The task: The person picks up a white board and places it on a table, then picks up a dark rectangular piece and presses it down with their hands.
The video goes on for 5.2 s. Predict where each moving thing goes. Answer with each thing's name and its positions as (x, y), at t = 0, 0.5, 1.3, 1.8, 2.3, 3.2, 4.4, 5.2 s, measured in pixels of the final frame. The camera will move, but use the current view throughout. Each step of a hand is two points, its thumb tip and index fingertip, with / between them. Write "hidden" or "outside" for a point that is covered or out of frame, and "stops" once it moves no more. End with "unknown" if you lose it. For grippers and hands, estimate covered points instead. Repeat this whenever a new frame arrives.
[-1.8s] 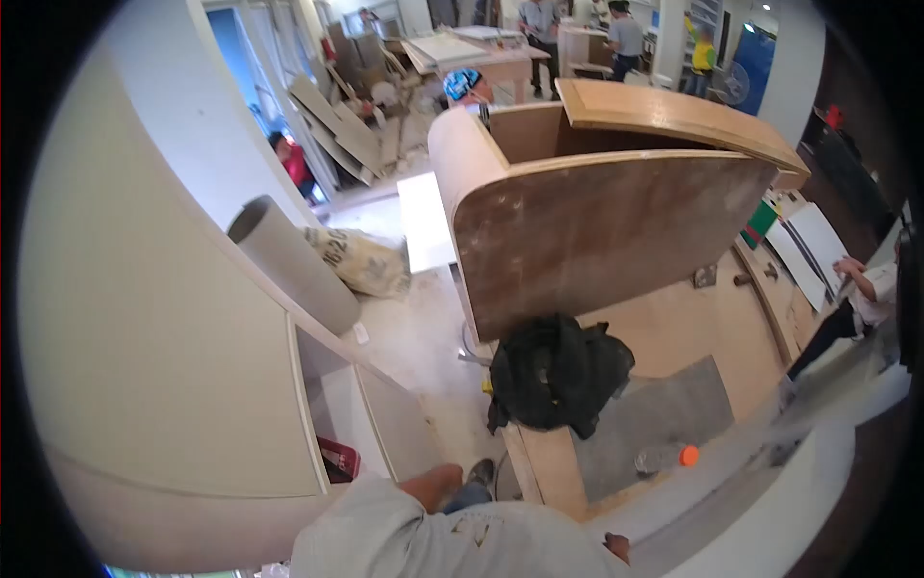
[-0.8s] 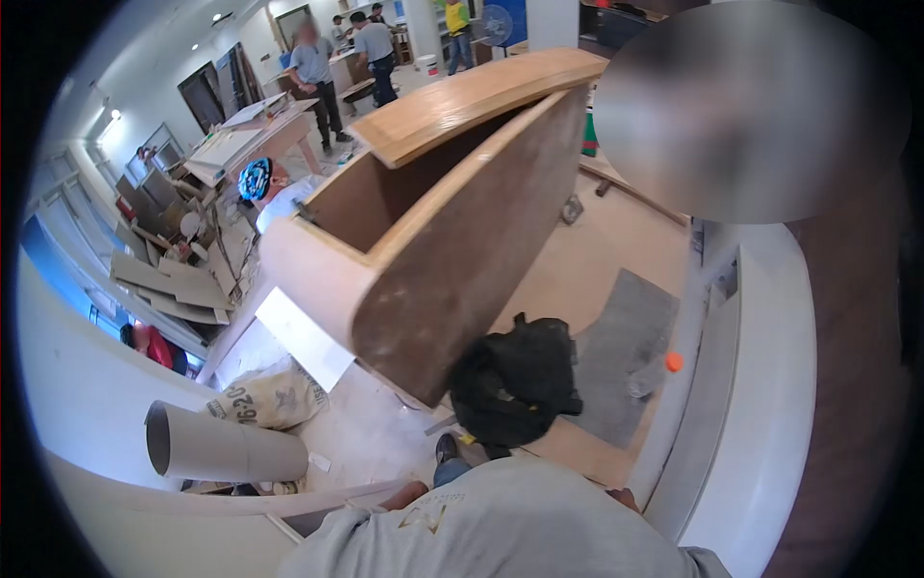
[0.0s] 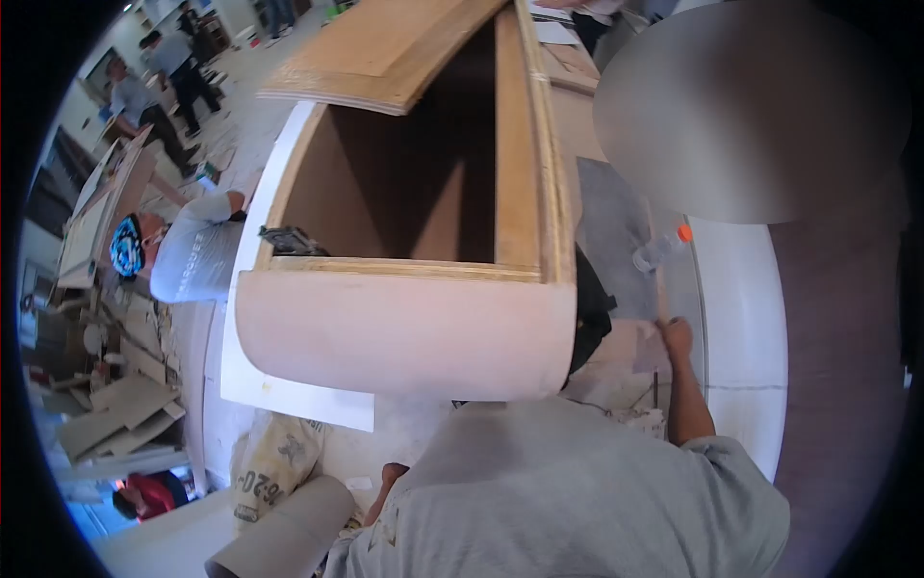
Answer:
clear plastic bottle with orange cap: (660, 250) (658, 251) (623, 379) (584, 422) (460, 485) hidden hidden hidden
large white laminate board: (274, 387) (274, 387) (274, 387) (274, 387) (274, 387) (274, 387) (311, 240) (346, 237)
left hand: (412, 473)/(409, 471) (391, 459)/(390, 456) (312, 458)/(310, 455) (298, 436)/(297, 437) (269, 412)/(269, 412) (261, 437)/(263, 437) (220, 358)/(223, 357) (261, 447)/(259, 444)
right hand: (653, 321)/(669, 325) (654, 237)/(669, 238) (608, 358)/(635, 374) (573, 382)/(603, 398) (458, 478)/(483, 507) (564, 526)/(571, 530) (356, 411)/(363, 417) (177, 447)/(198, 428)

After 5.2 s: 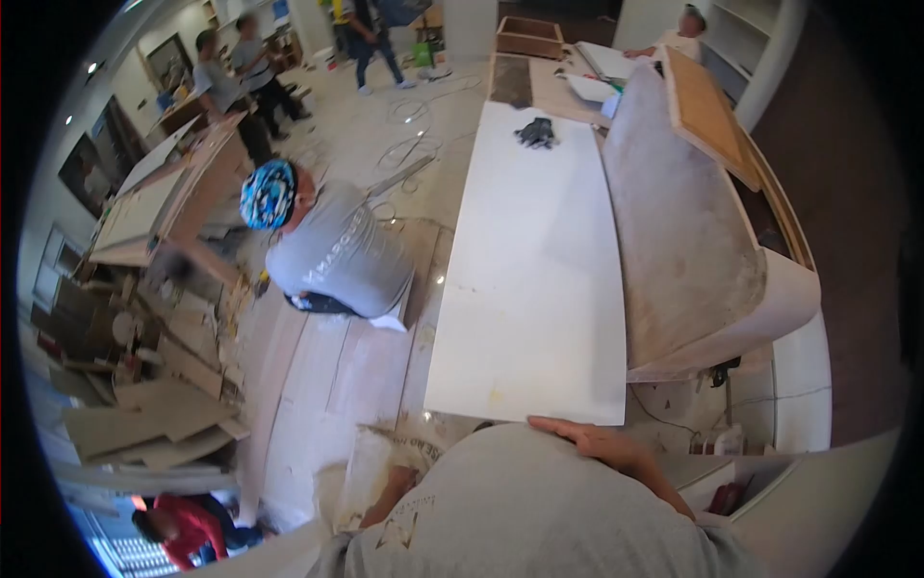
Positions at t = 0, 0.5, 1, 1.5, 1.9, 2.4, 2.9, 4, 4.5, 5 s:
left hand: (418, 474)/(413, 472) (422, 488)/(416, 491) (387, 479)/(394, 498) (313, 415)/(307, 420) (325, 375)/(318, 380) (327, 329)/(325, 331) (388, 263)/(386, 263) (401, 207)/(397, 207) (409, 182)/(402, 185) (399, 144)/(394, 147)
right hand: (565, 444)/(533, 426) (494, 428)/(490, 445) (443, 367)/(448, 354) (435, 332)/(455, 306) (445, 335)/(462, 306) (435, 343)/(456, 314) (448, 333)/(461, 317) (488, 237)/(503, 233) (509, 172)/(522, 170) (508, 124)/(522, 121)

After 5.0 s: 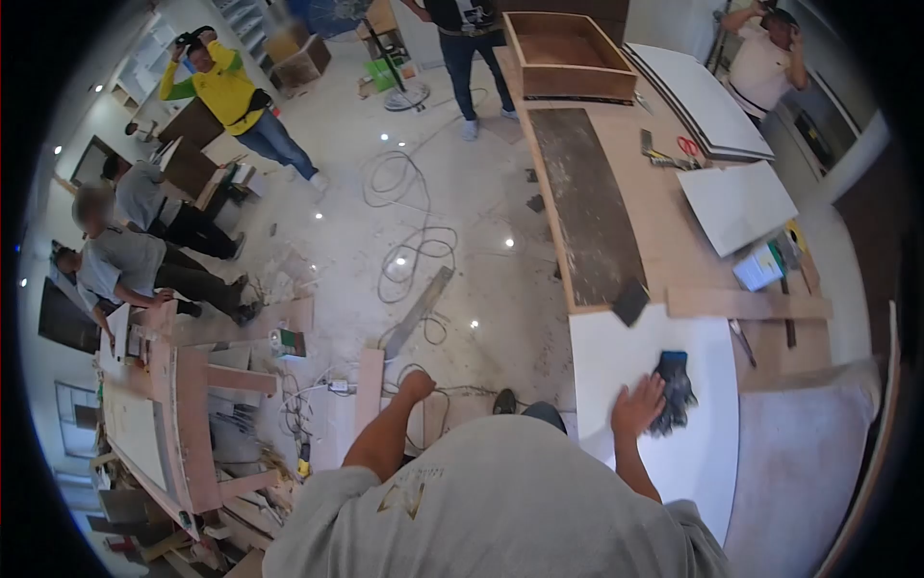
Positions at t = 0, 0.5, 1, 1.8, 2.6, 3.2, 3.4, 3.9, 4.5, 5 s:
dark brown rectangular laminate piece: (588, 202) (588, 202) (588, 202) (582, 179) (553, 180) (531, 153) (543, 130) (545, 165) (530, 146) (569, 172)
left hand: (431, 387)/(424, 387) (413, 396)/(409, 401) (420, 272)/(420, 281) (544, 178)/(539, 187) (537, 178)/(537, 187) (501, 120)/(507, 123) (514, 103)/(521, 107) (538, 163)/(543, 169) (516, 127)/(521, 129) (543, 153)/(556, 157)
right hand: (627, 388)/(649, 376) (630, 323)/(649, 307) (571, 200)/(595, 187) (572, 210)/(594, 193) (592, 203)/(607, 207) (549, 163)/(570, 153) (550, 166)/(569, 144) (570, 229)/(579, 212) (556, 210)/(563, 200) (543, 263)/(564, 245)

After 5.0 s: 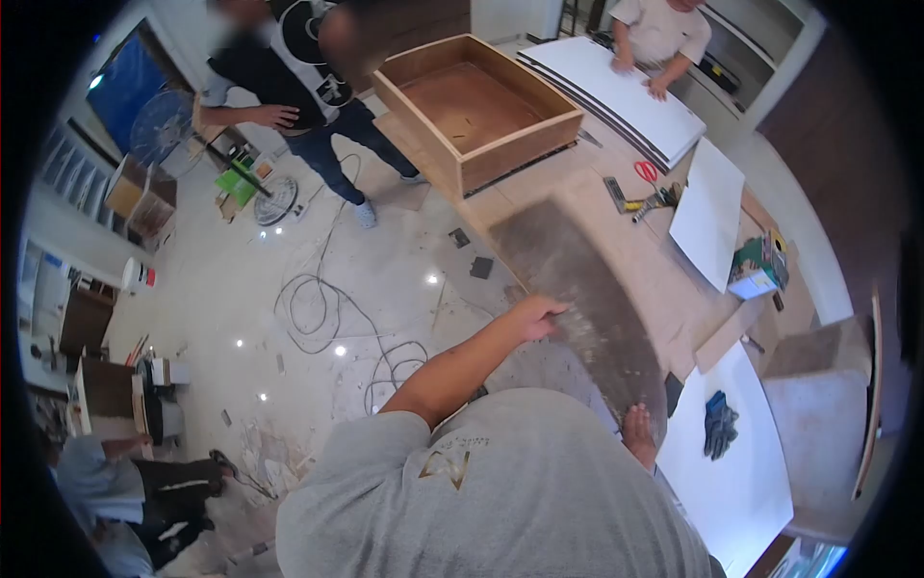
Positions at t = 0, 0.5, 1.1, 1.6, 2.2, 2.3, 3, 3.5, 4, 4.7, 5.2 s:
dark brown rectangular laminate piece: (592, 311) (590, 311) (586, 286) (589, 291) (600, 307) (595, 311) (583, 282) (583, 269) stops
black sanding block: (671, 392) (671, 392) (671, 392) (671, 392) (671, 392) (666, 373) hidden hidden hidden hidden hidden
left hand: (563, 307)/(572, 299) (436, 249)/(440, 249) (454, 250)/(455, 251) (440, 150)/(444, 157) (578, 311)/(581, 318) (573, 316)/(576, 324) (584, 317)/(562, 331) (477, 370)/(471, 374) (404, 436)/(404, 439) (425, 440)/(431, 443) (444, 436)/(446, 442)
right hand: (620, 432)/(632, 408) (628, 437)/(632, 402) (618, 400)/(622, 370) (619, 386)/(623, 362) (649, 375)/(648, 358) (681, 347)/(686, 342) (693, 390)/(704, 400) (581, 312)/(602, 286) (485, 306)/(491, 270) (456, 280)/(458, 243) (508, 252)/(522, 216)

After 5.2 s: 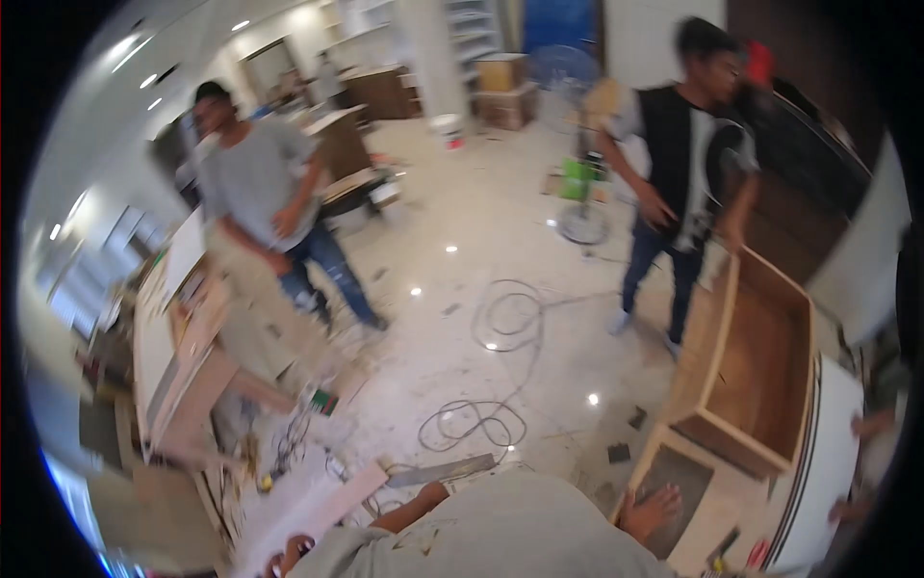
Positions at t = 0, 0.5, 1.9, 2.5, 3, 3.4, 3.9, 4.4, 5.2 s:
yellow pencil: hidden hidden (609, 532) (621, 559) (625, 537) (612, 532) (629, 546) (783, 473) hidden
left hand: (445, 496)/(440, 499) (446, 469)/(436, 470) (602, 525)/(603, 524) (630, 554)/(629, 552) (625, 539)/(625, 540) (624, 528)/(623, 528) (637, 541)/(636, 543) (792, 458)/(802, 446) outside
right hand: (634, 494)/(671, 488) (632, 500)/(668, 495) (606, 536)/(618, 527) (608, 566)/(609, 563) (612, 545)/(610, 544) (594, 541)/(593, 542) (613, 556)/(608, 556) outside (614, 577)/(606, 574)

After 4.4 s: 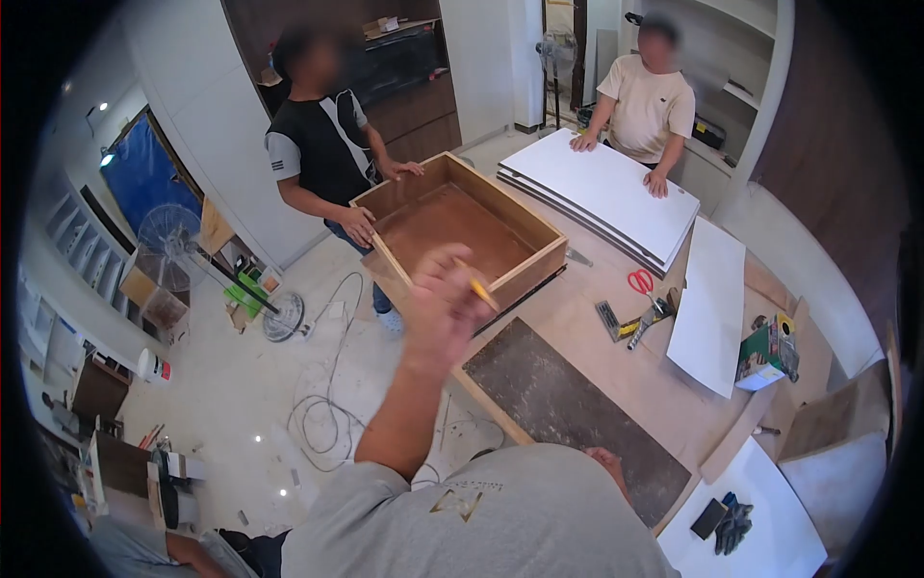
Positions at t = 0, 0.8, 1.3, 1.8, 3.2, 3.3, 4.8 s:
left hand: (464, 277)/(466, 256) outside (115, 475)/(119, 488) (271, 346)/(286, 300) (516, 396)/(510, 371) (502, 381)/(489, 359) (517, 363)/(511, 338)
right hand: (588, 452)/(581, 455) (577, 448)/(572, 453) (555, 444)/(550, 449) (564, 450)/(563, 449) (608, 482)/(642, 474) stops

